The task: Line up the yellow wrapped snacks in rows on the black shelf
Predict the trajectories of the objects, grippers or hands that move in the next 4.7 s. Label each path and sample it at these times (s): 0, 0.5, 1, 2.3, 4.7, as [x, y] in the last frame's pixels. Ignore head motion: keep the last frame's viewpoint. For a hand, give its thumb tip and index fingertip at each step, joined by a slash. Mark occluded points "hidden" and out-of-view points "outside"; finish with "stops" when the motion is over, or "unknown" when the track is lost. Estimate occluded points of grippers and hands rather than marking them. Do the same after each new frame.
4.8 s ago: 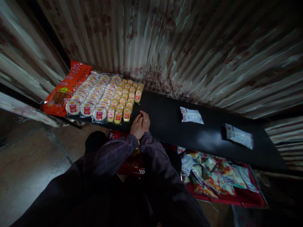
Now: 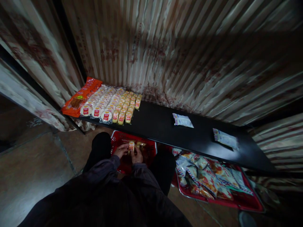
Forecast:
yellow wrapped snack with red label: [132, 146] [135, 140] [138, 129] [139, 112] [138, 107]
left hand: [128, 149]/[129, 146] [131, 144]/[132, 141] [134, 136]/[136, 132] [139, 118]/[140, 116] [141, 113]/[141, 110]
right hand: [131, 149]/[133, 146] [135, 144]/[137, 141] [139, 134]/[140, 131] [139, 117]/[140, 114] [140, 114]/[139, 110]

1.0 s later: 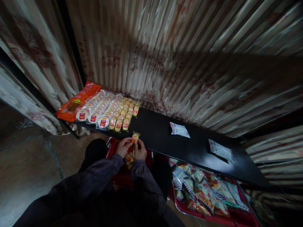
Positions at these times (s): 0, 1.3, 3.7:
yellow wrapped snack with red label: [135, 137] [137, 119] [136, 114]
left hand: [130, 144]/[133, 140] [137, 126]/[138, 123] [138, 121]/[138, 117]
right hand: [136, 142]/[137, 139] [137, 124]/[138, 121] [137, 121]/[137, 116]

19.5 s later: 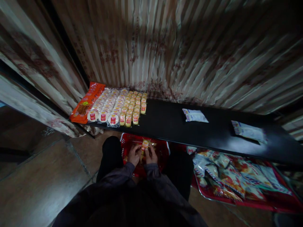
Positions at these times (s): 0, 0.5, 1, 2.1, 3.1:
yellow wrapped snack with red label: [145, 145] [149, 132] [146, 121] [144, 112] [144, 111]
left hand: [140, 151]/[143, 146] [144, 138]/[146, 133] [144, 129]/[145, 122] [147, 122]/[146, 117] [148, 121]/[147, 116]
right hand: [146, 148]/[148, 143] [148, 135]/[151, 130] [147, 125]/[148, 120] unknown

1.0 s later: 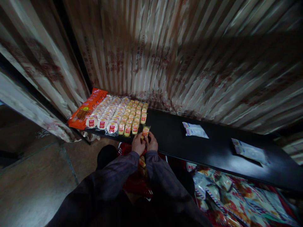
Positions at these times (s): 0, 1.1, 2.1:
yellow wrapped snack with red label: [145, 132] [144, 123] [143, 122]
left hand: [143, 140]/[144, 133] [146, 134]/[146, 128] [147, 133]/[146, 127]

